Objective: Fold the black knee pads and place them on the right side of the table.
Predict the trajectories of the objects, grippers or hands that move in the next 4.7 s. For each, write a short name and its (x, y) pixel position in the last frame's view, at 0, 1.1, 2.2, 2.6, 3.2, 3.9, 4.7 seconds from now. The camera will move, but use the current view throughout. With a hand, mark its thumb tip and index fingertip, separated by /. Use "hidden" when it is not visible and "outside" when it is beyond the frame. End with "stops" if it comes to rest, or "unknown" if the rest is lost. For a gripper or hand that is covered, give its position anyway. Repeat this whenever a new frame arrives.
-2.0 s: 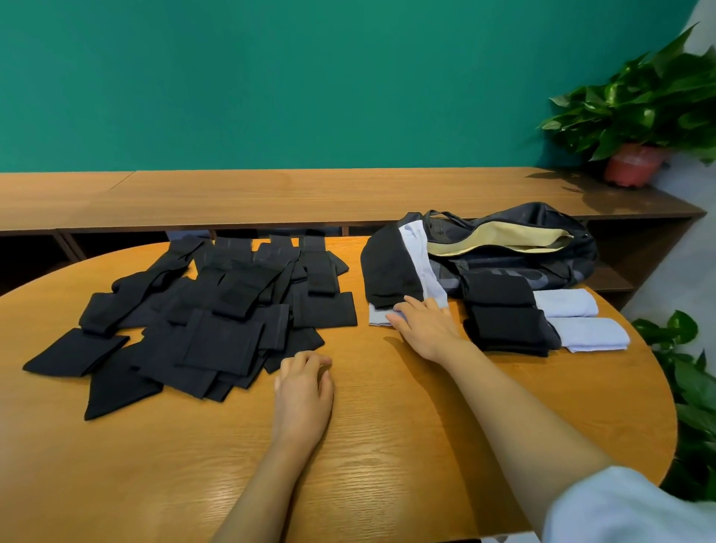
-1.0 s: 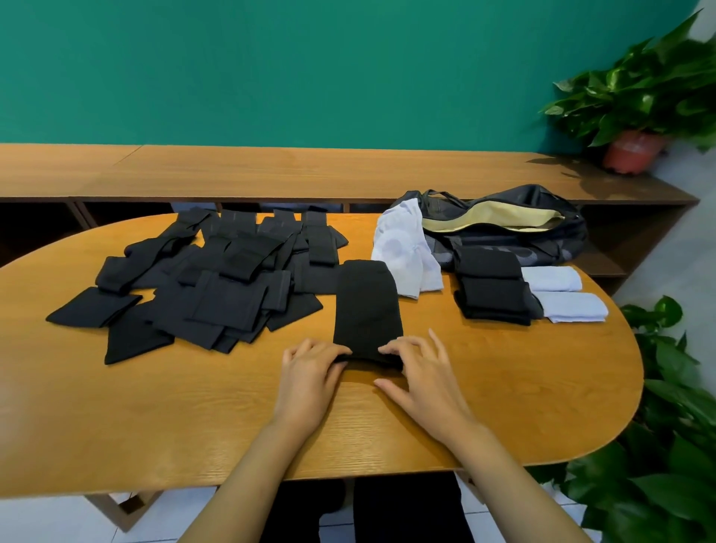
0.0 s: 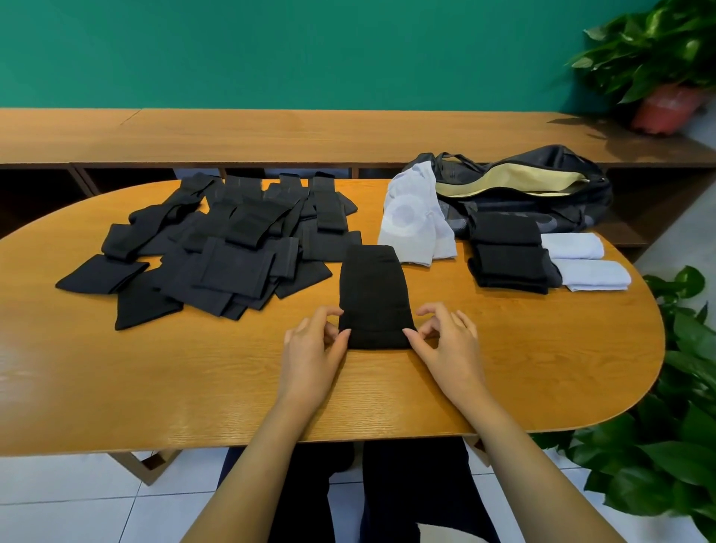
black knee pad: (375, 298) (372, 297) (374, 317) (374, 314) (376, 315) (376, 332) (376, 326)
left hand: (348, 330)/(343, 311) (356, 334)/(360, 314) (345, 325)/(341, 302) (360, 332)/(356, 317) (359, 329)/(350, 306) (357, 326)/(343, 301) (374, 339)/(371, 302)
right hand: (405, 326)/(416, 310) (385, 341)/(387, 314) (402, 327)/(415, 295) (399, 330)/(392, 320) (387, 340)/(397, 306) (400, 325)/(412, 291) (389, 336)/(382, 321)

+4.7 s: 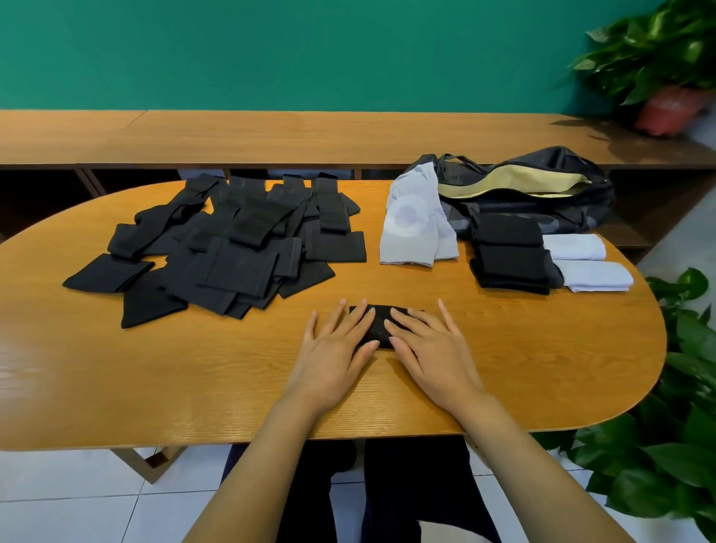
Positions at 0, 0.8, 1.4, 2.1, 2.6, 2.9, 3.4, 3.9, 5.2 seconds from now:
black knee pad: (378, 326) (356, 332) (417, 296) (522, 249) stops
light gray knee pad: (408, 217) (408, 217) (408, 217) (408, 217) (408, 217) (408, 217) (410, 217) (391, 258) (394, 308)
left hand: (376, 339)/(373, 302) (344, 322)/(318, 271) (353, 296)/(337, 264) (338, 309)/(335, 283) (335, 309)/(338, 288) (332, 309)/(340, 294) (330, 308)/(343, 296) (359, 314)/(348, 275) (360, 339)/(362, 329)
right hand: (391, 335)/(384, 321) (393, 352)/(389, 351) (425, 330)/(426, 321) (505, 272)/(514, 266) (478, 280)/(491, 250) (472, 266)/(481, 242) (402, 274)/(412, 260) (388, 307)/(380, 299) (426, 337)/(428, 339)

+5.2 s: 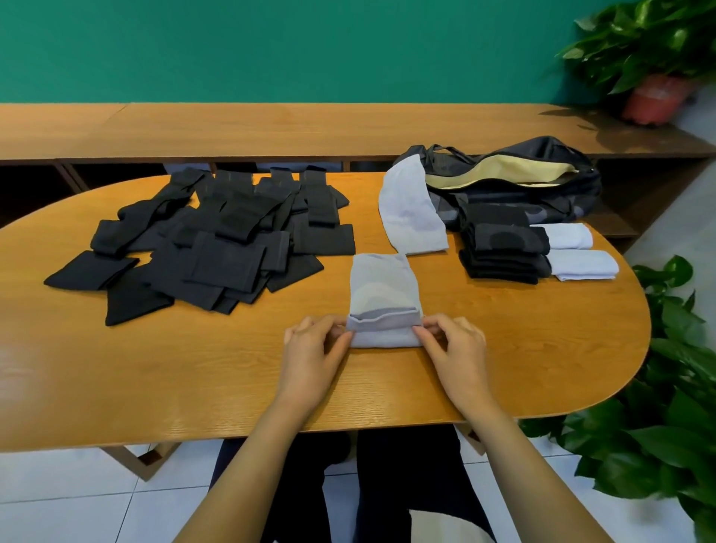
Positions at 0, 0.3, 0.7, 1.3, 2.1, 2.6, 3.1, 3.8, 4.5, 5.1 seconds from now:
light gray knee pad: (384, 300) (381, 306) (379, 307) (380, 307) (382, 315) (377, 319) (379, 318) (381, 314) (376, 336) (368, 346)
left hand: (349, 331)/(351, 321) (353, 332)/(349, 308) (354, 337)/(362, 324) (363, 336)/(363, 321) (355, 332)/(346, 299) (355, 336)/(356, 314) (366, 347)/(360, 313) (357, 335)/(351, 305) (349, 334)/(353, 322) (355, 323)/(336, 287)
right hand: (415, 328)/(417, 330) (412, 336)/(421, 339) (405, 337)/(395, 324) (389, 349)/(395, 325) (407, 329)/(415, 302) (399, 336)/(391, 320) (395, 339)/(391, 318) (404, 332)/(410, 305) (395, 345)/(390, 329) (391, 354)/(388, 348)

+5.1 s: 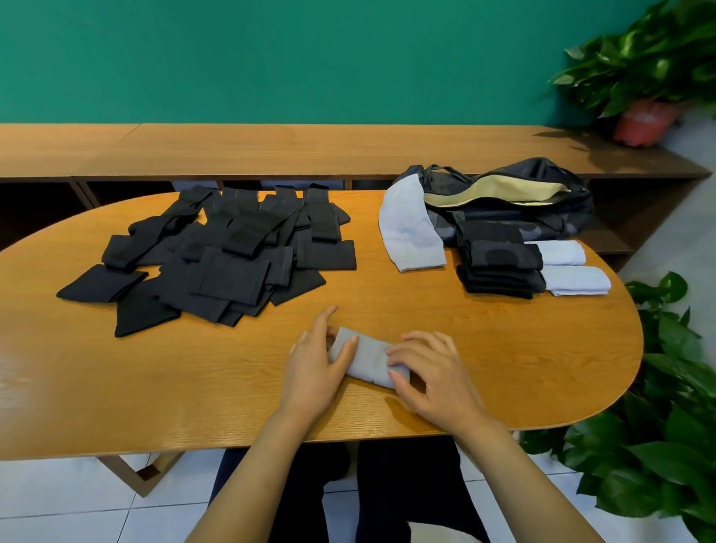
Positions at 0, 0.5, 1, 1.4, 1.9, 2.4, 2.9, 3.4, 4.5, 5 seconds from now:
light gray knee pad: (368, 358) (370, 344) (396, 316) (582, 221) (555, 244) stops
light gray knee pad: (407, 225) (407, 225) (407, 225) (407, 225) (407, 225) (407, 225) (404, 232) (388, 288) (385, 309) (383, 312)
left hand: (356, 336)/(338, 301) (370, 343)/(336, 304) (377, 296)/(362, 285) (376, 285)/(364, 272) (377, 292)/(368, 285) (373, 294)/(368, 286) (369, 293)/(368, 283) (369, 320)/(372, 314) (363, 333)/(361, 325) (363, 343)/(380, 320)
right hand: (390, 366)/(387, 360) (391, 372)/(380, 355) (404, 362)/(393, 335) (570, 259)/(572, 246) (550, 264)/(541, 262) (501, 234)/(491, 222) (407, 275)/(403, 262) (400, 338)/(395, 318) (417, 336)/(428, 327) (416, 344)/(415, 321)

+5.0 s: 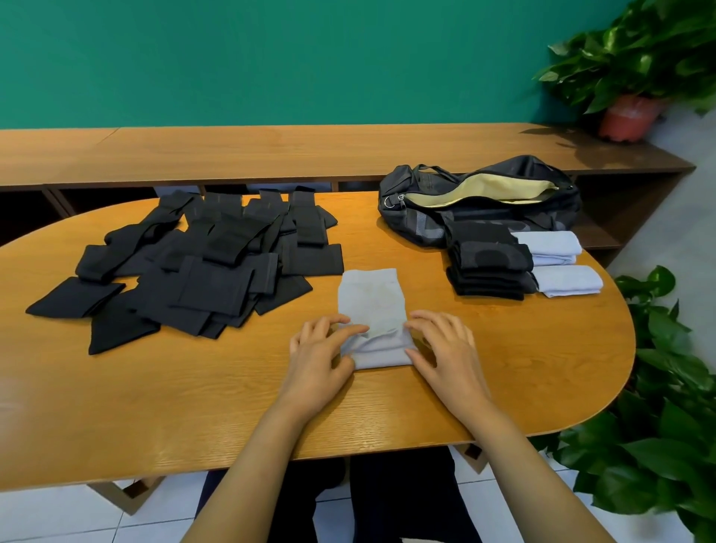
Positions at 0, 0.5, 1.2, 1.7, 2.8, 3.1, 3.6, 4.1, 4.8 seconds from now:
light gray knee pad: (373, 318) (367, 322) (376, 312) (380, 319) (383, 329) (383, 328) (383, 333) (382, 330) (378, 343)
left hand: (352, 352)/(368, 327) (352, 345)/(355, 341) (356, 344)/(361, 325) (359, 344)/(355, 322) (379, 368)/(375, 328) (369, 355)/(370, 327) (374, 361)/(365, 334) (355, 342)/(352, 333) (351, 344)/(358, 327)
right hand: (406, 351)/(405, 328) (401, 350)/(387, 340) (392, 354)/(394, 321) (406, 342)/(407, 333) (403, 345)/(401, 327) (401, 344)/(396, 331) (411, 349)/(407, 321) (417, 337)/(411, 322) (404, 346)/(388, 329)

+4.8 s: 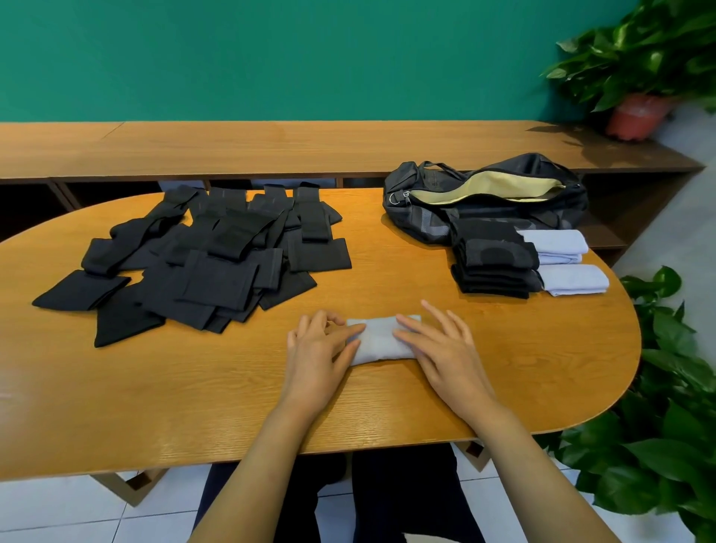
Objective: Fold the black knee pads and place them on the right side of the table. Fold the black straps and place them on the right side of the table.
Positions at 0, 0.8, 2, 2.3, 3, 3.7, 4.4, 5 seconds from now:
light gray knee pad: (383, 339) (392, 319) (592, 257) (572, 266) stops
black strap with wide cuff: (319, 254) (319, 254) (319, 254) (319, 254) (319, 254) (319, 254) (371, 309) (352, 323)
left hand: (355, 340)/(362, 323) (391, 337)/(379, 296) (381, 312)/(377, 301) (379, 313)/(377, 302) (351, 300)/(353, 290) (297, 321)/(281, 288) (298, 320)/(283, 293) (321, 349)/(328, 326)
right hand: (408, 342)/(393, 325) (400, 353)/(391, 340) (577, 286)/(583, 277) (554, 293)/(556, 276) (459, 284)/(454, 258) (320, 293)/(323, 262) (375, 331)/(372, 326) (367, 346)/(361, 340)

